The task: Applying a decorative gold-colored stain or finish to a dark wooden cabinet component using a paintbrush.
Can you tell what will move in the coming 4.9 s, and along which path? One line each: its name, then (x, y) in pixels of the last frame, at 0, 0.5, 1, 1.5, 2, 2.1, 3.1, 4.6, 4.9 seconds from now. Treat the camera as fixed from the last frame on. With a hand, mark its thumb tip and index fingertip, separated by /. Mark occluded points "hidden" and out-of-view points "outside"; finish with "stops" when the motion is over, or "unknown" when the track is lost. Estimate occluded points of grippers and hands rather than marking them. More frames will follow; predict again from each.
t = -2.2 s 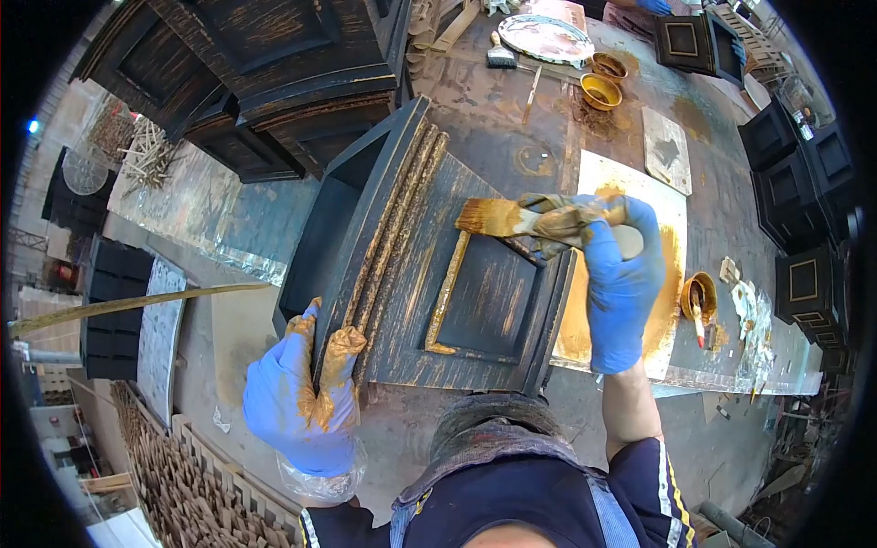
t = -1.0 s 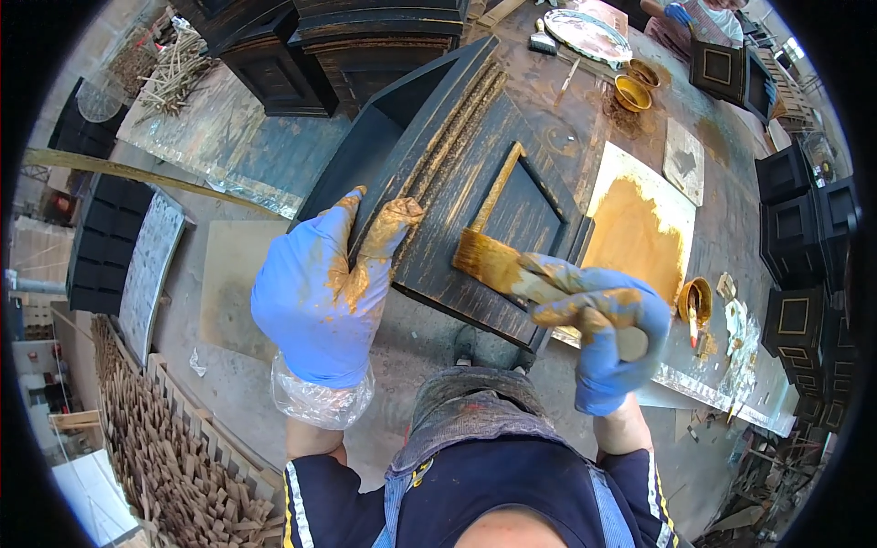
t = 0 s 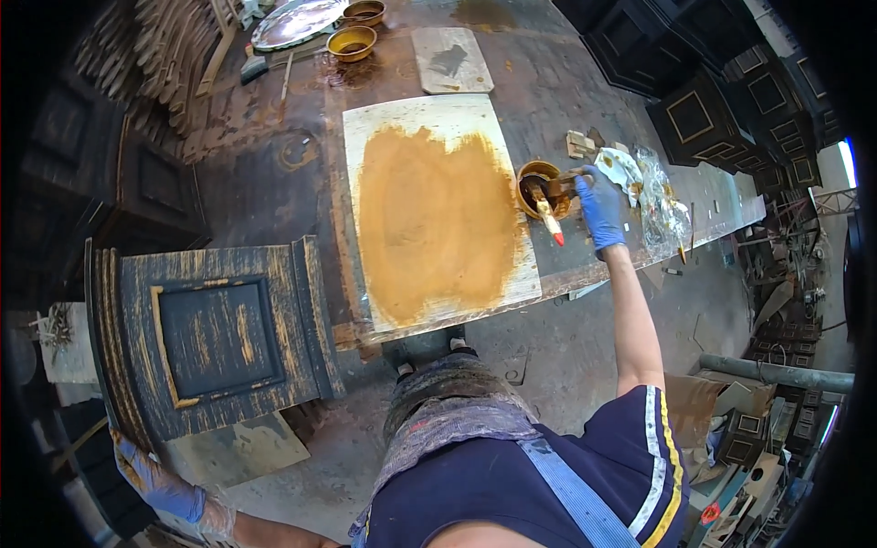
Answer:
dark wooden cabinet with gold trim: (212, 336) (210, 343) (196, 351) (188, 348) (178, 360) (172, 359) (173, 364) (190, 362) (200, 345)
flat wooden-handled paintbrush: (562, 185) (557, 180) (583, 182) (526, 189) (175, 337) (169, 338) (182, 324) (239, 315) (236, 309)
left hand: (136, 446)/(112, 431) (136, 446)/(114, 430) (118, 454)/(102, 441) (122, 434)/(109, 422) (121, 413)/(117, 400) (120, 413)/(118, 400) (121, 416)/(120, 401) (106, 411)/(107, 397) (106, 405)/(108, 393)
right hand: (579, 176)/(582, 172) (568, 176)/(570, 170) (602, 178)/(602, 174) (578, 173)/(563, 166) (152, 279)/(157, 279) (144, 281)/(150, 281) (153, 270)/(162, 274) (206, 266)/(209, 257) (202, 260)/(207, 251)

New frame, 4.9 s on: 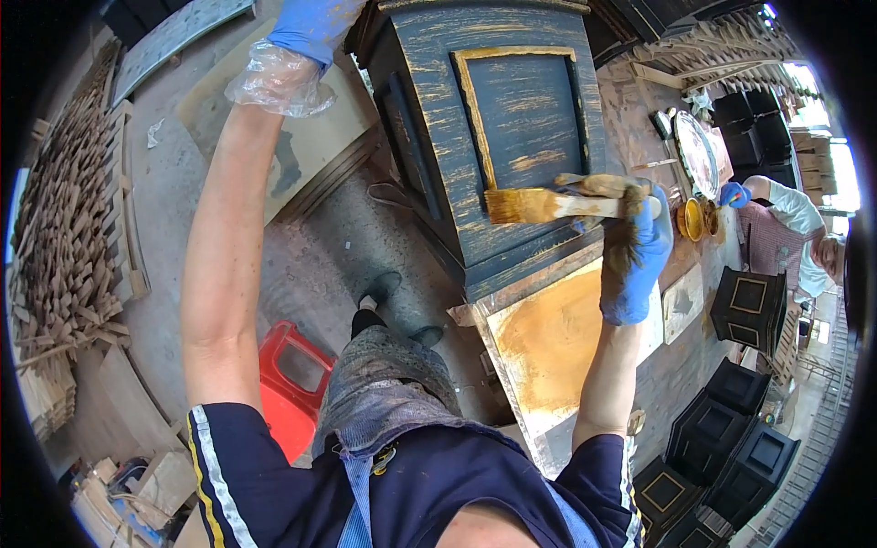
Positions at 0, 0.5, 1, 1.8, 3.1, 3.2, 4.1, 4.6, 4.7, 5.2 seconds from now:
dark wooden cabinet with gold trim: (491, 134) (488, 131) (487, 135) (484, 137) (504, 132) (506, 132) (503, 125) (510, 136) (510, 135) (535, 145)
flat wooden-handled paintbrush: (565, 207) (581, 234) (572, 249) (570, 234) (596, 179) (580, 175) (592, 202) (572, 232) (593, 242) (587, 294)
left hand: outside outside outside outside outside (452, 3)/outside outside outside outside (423, 4)/outside
right hand: (639, 195)/(629, 184) (647, 242)/(652, 237) (628, 278)/(636, 261) (620, 255)/(643, 245) (651, 213)/(662, 209) (645, 207)/(651, 198) (640, 236)/(653, 225) (615, 261)/(626, 262) (632, 270)/(645, 265) (615, 321)/(621, 314)

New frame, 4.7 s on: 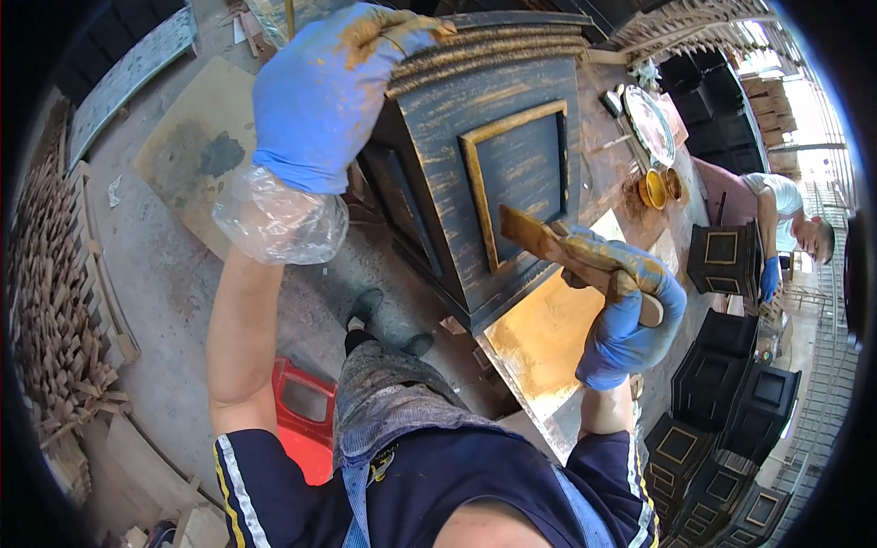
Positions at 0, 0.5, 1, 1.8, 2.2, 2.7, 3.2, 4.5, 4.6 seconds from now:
dark wooden cabinet with gold trim: (482, 171) (506, 178) (484, 164) (411, 142) (400, 138) (402, 142) (468, 174) (464, 156) (463, 158)
flat wooden-handled paintbrush: (569, 255) (569, 296) (645, 357) (629, 398) (609, 401) (619, 410) (611, 426) (562, 268) (559, 268)
left hand: (410, 38)/(409, 25) (386, 56)/(433, 33) (437, 14)/(420, 17) outside outside outside (421, 21)/(415, 22) (403, 9)/(395, 18) (403, 9)/(395, 18)
right hand: (606, 274)/(617, 267) (597, 314)/(602, 307) (676, 372)/(664, 360) (637, 409)/(637, 407) (619, 403)/(620, 403) (631, 415)/(629, 413) (616, 438)/(620, 431) (593, 296)/(584, 284) (592, 297)/(584, 285)

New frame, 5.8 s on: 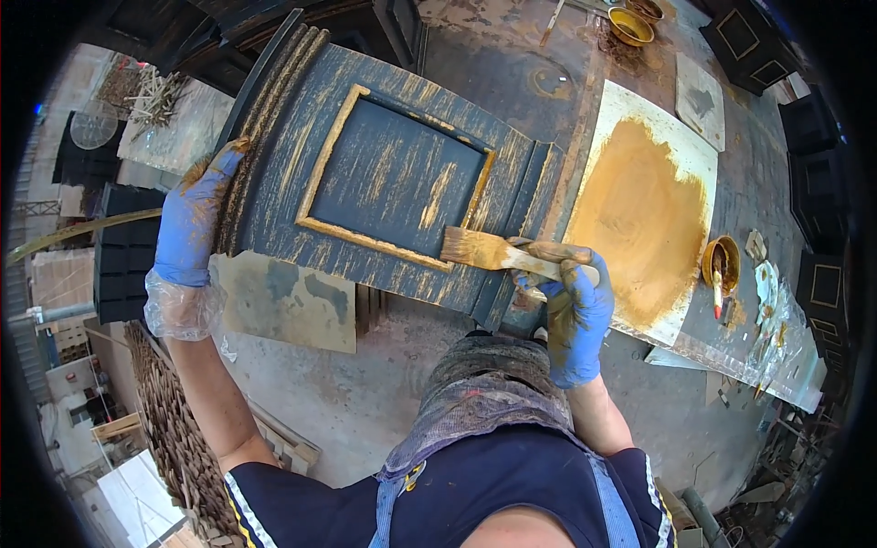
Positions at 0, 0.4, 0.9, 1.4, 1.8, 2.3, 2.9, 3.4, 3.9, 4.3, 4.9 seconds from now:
dark wooden cabinet with gold trim: (391, 175) (406, 173) (422, 177) (424, 175) (418, 177) (416, 175) (401, 177) (394, 174) (397, 175) (378, 169) (382, 190)
flat wooden-handled paintbrush: (514, 258) (600, 252) (598, 213) (609, 228) (592, 244) (583, 265) (563, 291) (590, 232) (484, 82) (470, 70) (619, 115)
left hand: (221, 185)/(233, 152) (237, 188)/(250, 165) (289, 197)/(275, 159) (275, 196)/(271, 158) (275, 190)/(270, 157) (263, 186)/(268, 162) (245, 187)/(257, 163) (232, 182)/(245, 165) (250, 192)/(257, 180) (241, 195)/(250, 186) (235, 175)/(238, 176)
right hand: (583, 267)/(566, 258) (668, 263)/(650, 245) (657, 219)/(657, 211) (659, 231)/(661, 222) (655, 244)/(655, 238) (639, 260)/(645, 256) (612, 291)/(624, 282) (657, 244)/(643, 230) (558, 39)/(511, 43) (526, 12)/(486, 28) (684, 86)/(646, 86)

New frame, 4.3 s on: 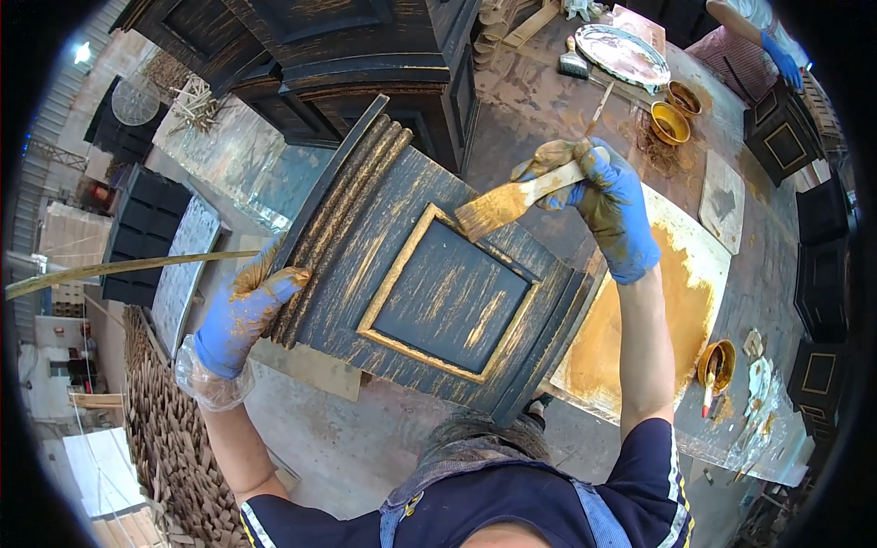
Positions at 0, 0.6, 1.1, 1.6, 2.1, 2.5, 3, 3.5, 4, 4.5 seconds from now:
dark wooden cabinet with gold trim: (428, 274) (425, 287) (453, 303) (443, 292) (454, 285) (495, 306) (492, 297) (497, 299) stops
flat wooden-handled paintbrush: (528, 193) (649, 248) (742, 388) (723, 375) (736, 385) (726, 410) (644, 333) (644, 302) (619, 320) (633, 347)
left hand: (294, 274)/(301, 259) (290, 250)/(289, 245) (294, 241)/(293, 199) (331, 173)/(337, 145) (348, 160)/(354, 134) (420, 176)/(419, 153) (450, 160)/(449, 136) (449, 155)/(452, 138) (438, 153)/(453, 129) (434, 146)/(448, 130)
right hand: (592, 146)/(550, 149) (715, 226)/(680, 221) (764, 380)/(764, 378) (734, 374)/(737, 371) (755, 388)/(754, 386) (734, 412)/(737, 403) (714, 335)/(681, 318) (709, 306)/(683, 287) (698, 320)/(676, 305) (698, 351)/(673, 336)

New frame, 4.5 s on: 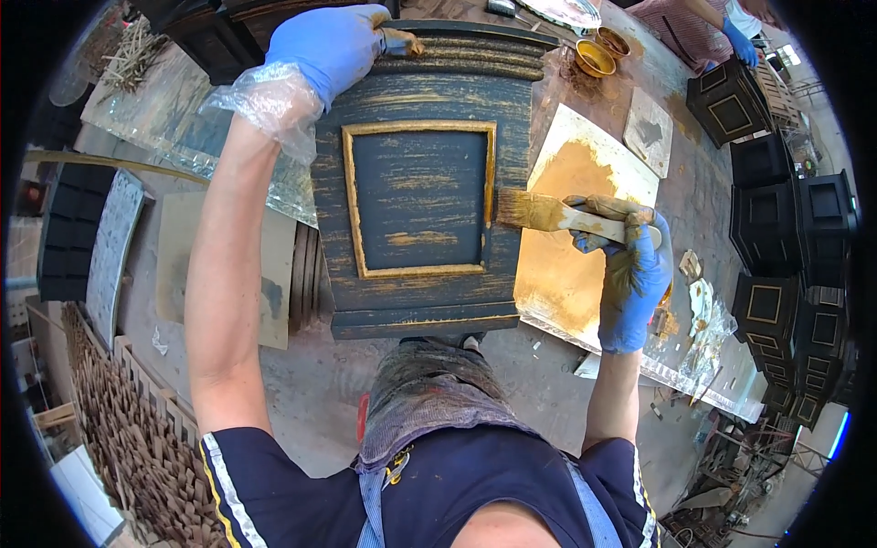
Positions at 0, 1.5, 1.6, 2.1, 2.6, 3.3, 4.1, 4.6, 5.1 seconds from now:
flat wooden-handled paintbrush: (569, 218) (592, 249) (588, 232) (575, 194) (587, 190) (562, 232) (533, 277) (533, 303) (540, 303)
left hand: (362, 33)/(377, 23) (405, 31)/(382, 32) (406, 29)/(387, 33) (405, 28)/(397, 37) (402, 27)/(395, 36) (398, 24)/(391, 31) (395, 26)/(392, 29) (394, 26)/(391, 29) (400, 33)/(380, 35)
right hand: (639, 216)/(609, 208) (668, 273)/(658, 248) (665, 255)/(664, 236) (643, 208)/(656, 192) (649, 201)/(663, 189) (619, 243)/(634, 230) (571, 304)/(590, 296) (556, 335)/(577, 326) (571, 331)/(590, 326)

